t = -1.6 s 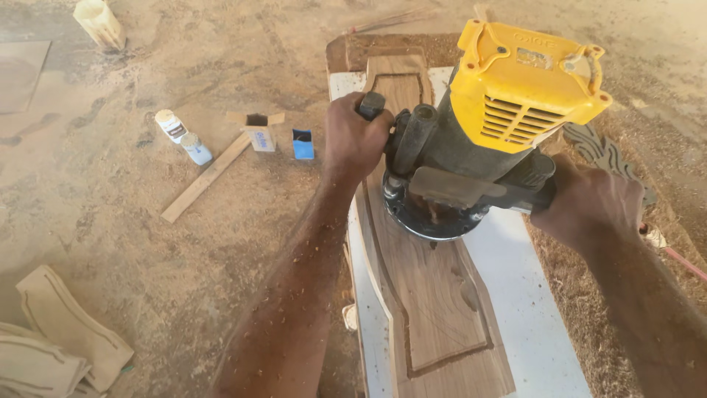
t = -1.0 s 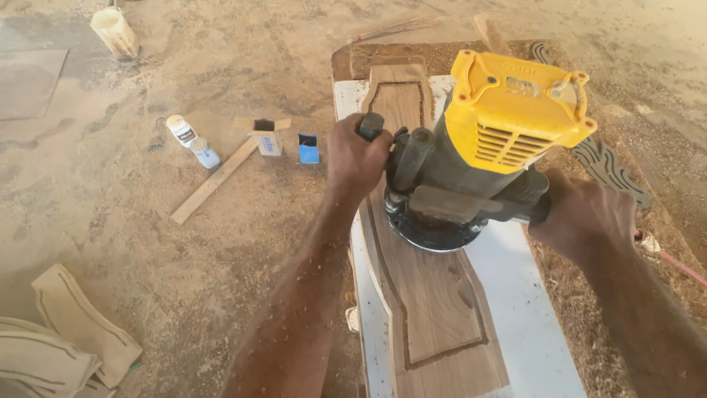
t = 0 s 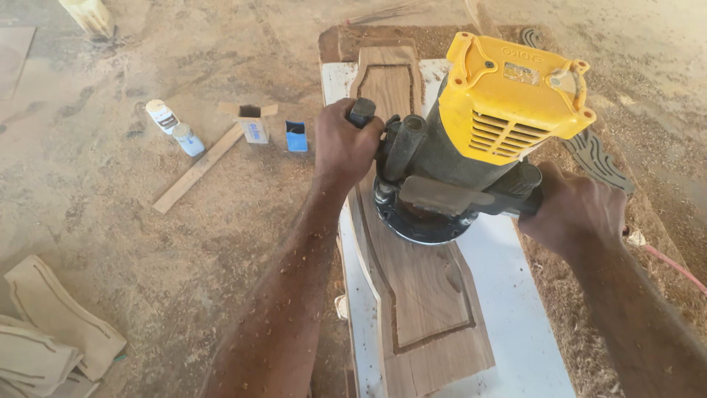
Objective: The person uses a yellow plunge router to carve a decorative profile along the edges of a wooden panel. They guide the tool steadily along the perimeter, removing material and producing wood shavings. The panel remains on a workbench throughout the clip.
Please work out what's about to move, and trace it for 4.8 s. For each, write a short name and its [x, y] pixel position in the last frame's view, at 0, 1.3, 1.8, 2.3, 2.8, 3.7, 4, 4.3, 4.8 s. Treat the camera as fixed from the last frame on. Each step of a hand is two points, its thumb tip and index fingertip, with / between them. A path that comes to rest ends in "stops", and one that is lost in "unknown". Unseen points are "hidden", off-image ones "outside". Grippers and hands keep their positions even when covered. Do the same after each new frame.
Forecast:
yellow and black plunge router: [470, 144] [467, 169] [455, 132] [455, 158] [461, 133] [465, 159] [471, 154] [492, 132] [480, 149]
left hand: [373, 121]/[366, 128] [373, 144]/[367, 152] [366, 111]/[361, 120] [365, 133]/[359, 139] [370, 109]/[363, 114] [370, 131]/[369, 131] [383, 119]/[375, 120] [399, 102]/[393, 95] [393, 113]/[386, 116]
right hand: [526, 200]/[541, 192] [530, 218]/[542, 209] [519, 197]/[529, 180] [522, 219]/[532, 204] [524, 194]/[534, 176] [533, 201]/[538, 203] [532, 212]/[545, 208] [546, 197]/[565, 191] [540, 211]/[558, 210]

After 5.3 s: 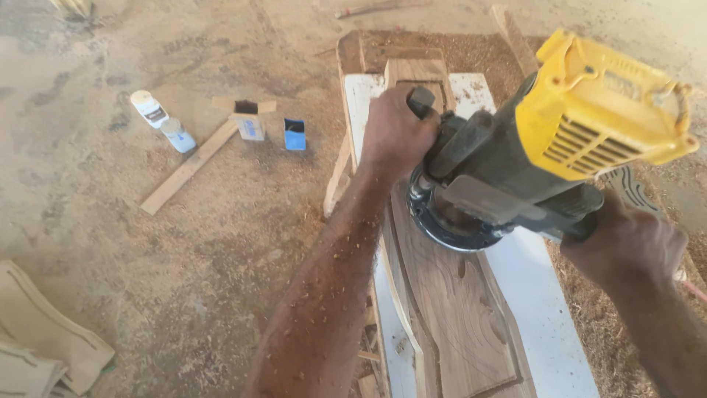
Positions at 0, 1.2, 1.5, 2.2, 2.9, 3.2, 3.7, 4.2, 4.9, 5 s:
yellow and black plunge router: [525, 149] [515, 147] [512, 150] [503, 158] [497, 170] [494, 180] [489, 193] [487, 207] [486, 228] [489, 231]
left hand: [432, 113]/[425, 111] [408, 119]/[400, 119] [404, 125]/[397, 125] [395, 132]/[389, 131] [390, 146]/[383, 144] [386, 155]/[380, 156] [385, 172]/[378, 170] [386, 190]/[378, 186] [383, 207]/[376, 208] [384, 209]/[377, 210]
right hand: [575, 222]/[600, 222] [564, 218]/[578, 190] [560, 212]/[575, 191] [548, 210]/[563, 191] [544, 209]/[555, 193] [547, 220]/[551, 196] [535, 233]/[546, 210] [537, 243]/[551, 230] [546, 258]/[557, 254] [550, 263]/[563, 258]

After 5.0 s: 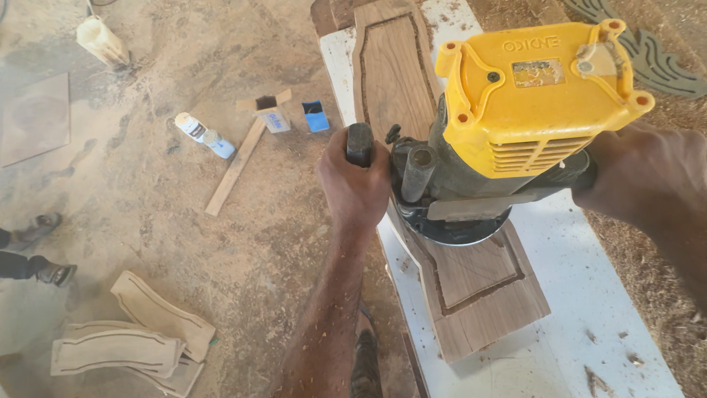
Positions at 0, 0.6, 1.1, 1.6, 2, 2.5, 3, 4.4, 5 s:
yellow and black plunge router: [497, 144] [504, 145] [513, 139] [506, 116] [497, 84] [506, 51] [498, 49] [446, 76] [461, 68]
left hand: [374, 144]/[369, 147] [377, 151]/[374, 155] [380, 156]/[377, 161] [377, 130]/[372, 130] [389, 75]/[381, 75] [398, 43]/[391, 45] [384, 49]/[378, 52] [344, 99]/[344, 98] [356, 73]/[352, 79]
right hand: [585, 165]/[602, 156] [592, 164]/[612, 163] [599, 164]/[609, 144] [588, 143]/[600, 127] [580, 135]/[596, 127] [585, 116]/[614, 106] [576, 113]/[596, 91] [537, 77]/[536, 67] [552, 80]/[552, 75]

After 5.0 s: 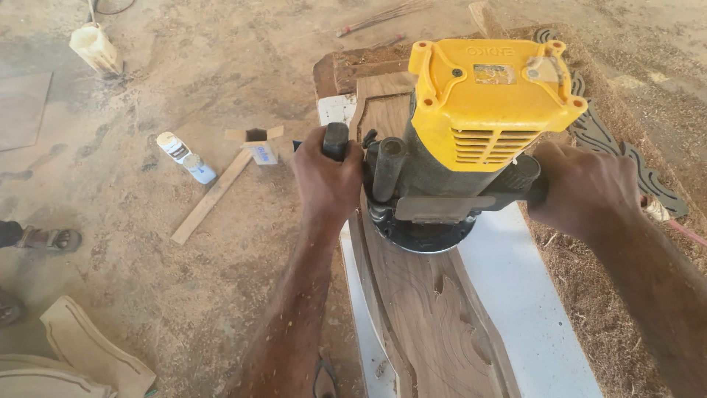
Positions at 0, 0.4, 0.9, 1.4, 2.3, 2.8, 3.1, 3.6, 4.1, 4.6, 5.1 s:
yellow and black plunge router: [456, 153] [466, 152] [478, 147] [482, 144] [489, 118] [492, 130] [498, 121] [488, 140] [495, 129] [502, 131] [502, 128]
left hand: [350, 143]/[345, 147] [362, 133]/[357, 138] [377, 126]/[372, 131] [381, 122]/[374, 127] [372, 105]/[368, 104] [376, 111]/[372, 111] [381, 107]/[376, 105] [376, 122]/[373, 121] [387, 109]/[381, 107] stops
right hand: [543, 176]/[543, 170] [547, 194]/[562, 191] [552, 215]/[576, 212] [551, 209]/[576, 206] [552, 185]/[563, 155] [562, 202]/[575, 164] [562, 197]/[577, 174] [550, 202]/[578, 184] [561, 202]/[583, 173] [569, 206]/[589, 187] [569, 198]/[593, 185]

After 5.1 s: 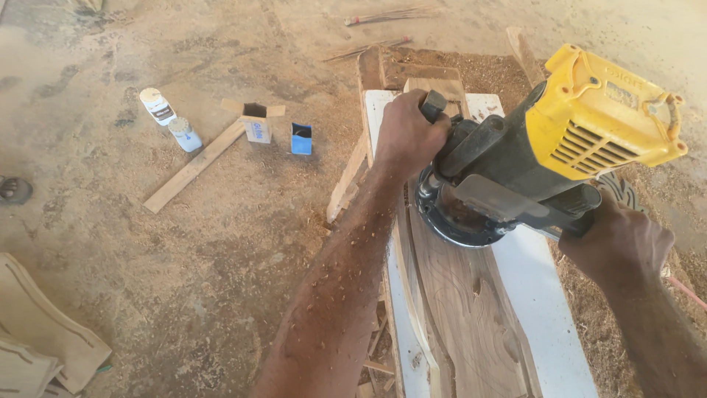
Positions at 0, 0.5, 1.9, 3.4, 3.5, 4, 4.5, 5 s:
yellow and black plunge router: [532, 153] [523, 156] [536, 148] [539, 157] [538, 157] [531, 161] [541, 152] [542, 165]
right hand: [571, 222]/[593, 214] [555, 227]/[585, 212] [582, 221]/[595, 219] [554, 249]/[593, 259] [551, 249]/[593, 262] [557, 251]/[591, 256] [576, 220]/[595, 209] [581, 235]/[601, 233]

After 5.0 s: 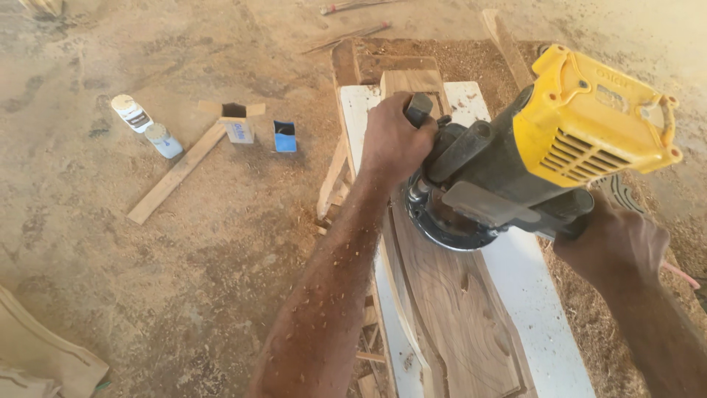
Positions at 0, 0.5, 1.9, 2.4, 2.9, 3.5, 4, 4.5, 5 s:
yellow and black plunge router: [521, 153] [507, 136] [507, 124] [489, 119] [483, 124] [481, 132] [479, 135] [469, 140] [451, 145]
left hand: [427, 120]/[419, 113] [421, 102]/[414, 99] [423, 92]/[415, 94] [415, 91]/[406, 95] [404, 95]/[397, 99] [387, 113]/[383, 121] [383, 118]/[380, 123] [368, 126]/[367, 130] [361, 123]/[354, 125]
right hand: [565, 219]/[585, 215] [550, 207]/[571, 199] [552, 198]/[572, 193] [536, 192]/[556, 187] [530, 186]/[550, 178] [533, 179]/[540, 166] [530, 185]/[541, 173] [527, 180]/[531, 171] [513, 177]/[520, 170]

